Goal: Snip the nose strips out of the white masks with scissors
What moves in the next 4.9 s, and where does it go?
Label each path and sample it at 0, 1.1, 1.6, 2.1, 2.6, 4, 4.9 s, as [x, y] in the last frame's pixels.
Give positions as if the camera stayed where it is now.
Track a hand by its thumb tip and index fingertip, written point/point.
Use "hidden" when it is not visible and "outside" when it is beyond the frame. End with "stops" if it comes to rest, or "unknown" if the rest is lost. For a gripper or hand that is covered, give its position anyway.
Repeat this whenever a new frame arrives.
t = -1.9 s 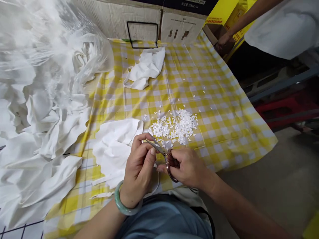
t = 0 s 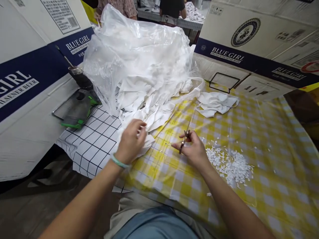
metal scissors with copper handles: [185, 138] [159, 129] [180, 156] [210, 167] [232, 136] [208, 169] [210, 173]
white fabric mask: [159, 116] [147, 123] [163, 128] [181, 147] [192, 159] [189, 160] [199, 158]
right hand: [174, 143]/[182, 138] [154, 137]/[156, 131] [170, 157]/[177, 155] [194, 169]/[204, 166] [209, 155]/[210, 145] [201, 179]/[213, 179] [203, 182]/[219, 187]

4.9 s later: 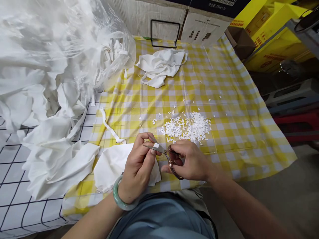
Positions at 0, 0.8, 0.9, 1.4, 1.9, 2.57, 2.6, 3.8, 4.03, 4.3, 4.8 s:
metal scissors with copper handles: [167, 153] [184, 145] [191, 141] [155, 137] [121, 143] [121, 133] [123, 132] [159, 160] [159, 160] [159, 161] [166, 158]
white fabric mask: [119, 166] [126, 161] [124, 162] [124, 162] [71, 157] [93, 162] [95, 161] [106, 162] [107, 160] [107, 160] [115, 158]
left hand: [154, 148]/[162, 158] [172, 143]/[177, 152] [173, 153]/[176, 161] [112, 135]/[111, 138] outside [96, 186]/[112, 185] [94, 187]/[110, 187] [141, 159]/[149, 165] [143, 159]/[151, 165] [144, 160]/[152, 169] [154, 156]/[160, 167]
right hand: [161, 169]/[178, 164] [177, 154]/[190, 158] [181, 152]/[186, 152] [136, 157]/[149, 144] [98, 162]/[109, 149] [95, 152]/[108, 139] [96, 152]/[111, 138] [152, 182]/[169, 170] [151, 181]/[171, 170] [150, 186]/[170, 170] [159, 174]/[176, 169]

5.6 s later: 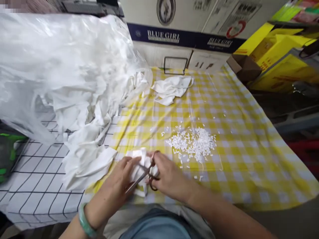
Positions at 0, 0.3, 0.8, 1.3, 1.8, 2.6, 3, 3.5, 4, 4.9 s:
metal scissors with copper handles: [148, 172] [167, 80] [144, 143] [89, 140] [139, 183] [127, 125] [112, 139] [151, 171] [150, 171] [179, 169]
white fabric mask: [141, 166] [154, 85] hidden hidden hidden hidden hidden hidden hidden hidden
white fabric mask: [86, 159] [86, 159] [86, 159] [96, 156] [82, 172] [111, 164] [117, 179] [110, 169] [108, 168] [125, 165]
left hand: [136, 177]/[141, 161] [146, 99]/[151, 86] [140, 148]/[142, 134] [89, 161]/[95, 160] [107, 167]/[116, 171] [105, 185]/[107, 194] [102, 165]/[113, 173] [132, 164]/[137, 174] [133, 167]/[139, 176] [168, 160]/[172, 171]
right hand: [152, 181]/[151, 166] [161, 98]/[162, 92] [142, 149]/[143, 150] [100, 142]/[93, 137] [127, 187]/[133, 182] [117, 147]/[128, 135] [103, 164]/[117, 154] [144, 188]/[159, 181] [145, 187]/[159, 182] [171, 176]/[188, 183]

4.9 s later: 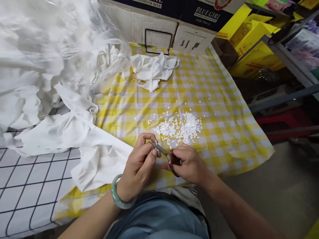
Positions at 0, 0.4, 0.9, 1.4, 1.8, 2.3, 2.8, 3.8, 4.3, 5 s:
metal scissors with copper handles: [167, 155] [175, 122] [67, 100] [105, 197] [91, 145] [124, 152] [82, 155] [53, 166] [134, 156] [143, 162]
white fabric mask: [102, 161] [85, 168] [30, 210] [62, 165] [55, 181] [77, 188] [63, 200] [26, 216] [59, 208] [74, 187]
left hand: [156, 148]/[161, 158] [128, 172]/[133, 187] [32, 214]/[32, 234] [59, 156]/[78, 144] [66, 198]/[83, 186] [89, 201]/[99, 200] outside/[31, 221] outside [90, 164]/[108, 174] [120, 164]/[130, 173]
right hand: [160, 163]/[178, 166] [160, 133]/[166, 132] [68, 116]/[63, 113] [99, 192]/[103, 189] [81, 163]/[89, 151] [110, 179]/[101, 170] [86, 169]/[74, 174] [42, 203]/[47, 185] [111, 185]/[128, 163] [134, 182]/[153, 170]

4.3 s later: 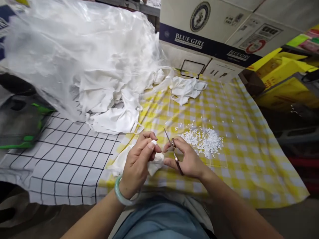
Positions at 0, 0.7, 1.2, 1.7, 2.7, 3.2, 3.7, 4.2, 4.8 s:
metal scissors with copper handles: [173, 148] [174, 158] [175, 158] [189, 164] [207, 54] [196, 119] [167, 210] [164, 150] [178, 137]
white fabric mask: [135, 163] [138, 155] [140, 155] [152, 154] [186, 68] hidden hidden hidden hidden
white fabric mask: [116, 119] [116, 119] [116, 119] [116, 119] [116, 119] [116, 119] [116, 119] [116, 119] [94, 81]
yellow checkered tablecloth: [199, 134] [199, 134] [199, 134] [199, 134] [222, 135] [211, 140] [201, 137] [198, 136] [198, 136]
left hand: [153, 142]/[160, 153] [164, 151]/[169, 160] [167, 151]/[172, 160] [187, 154]/[190, 164] [175, 75]/[177, 66] [187, 114]/[184, 111] [139, 169]/[142, 151] [150, 147]/[161, 140] [63, 48]/[70, 48]
right hand: [158, 163]/[166, 153] [166, 171]/[181, 166] [167, 169]/[182, 167] [185, 169]/[194, 174] [200, 66]/[207, 66] [188, 122]/[188, 123] [164, 233]/[158, 227] [153, 157]/[156, 158] [170, 143]/[175, 142]

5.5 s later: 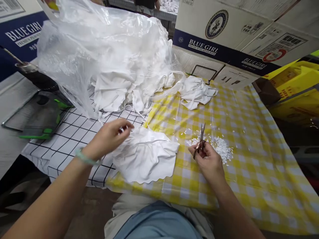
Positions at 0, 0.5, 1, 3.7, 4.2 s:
metal scissors with copper handles: [201, 143] [180, 145] [176, 140] hidden hidden
white fabric mask: [147, 156] [144, 156] [146, 157] [138, 168] [138, 168]
left hand: [131, 127]/[135, 128] [114, 111]/[115, 113] [164, 139]/[164, 144] unknown
right hand: [189, 146]/[193, 148] [172, 152]/[179, 150] [173, 145]/[177, 143] unknown

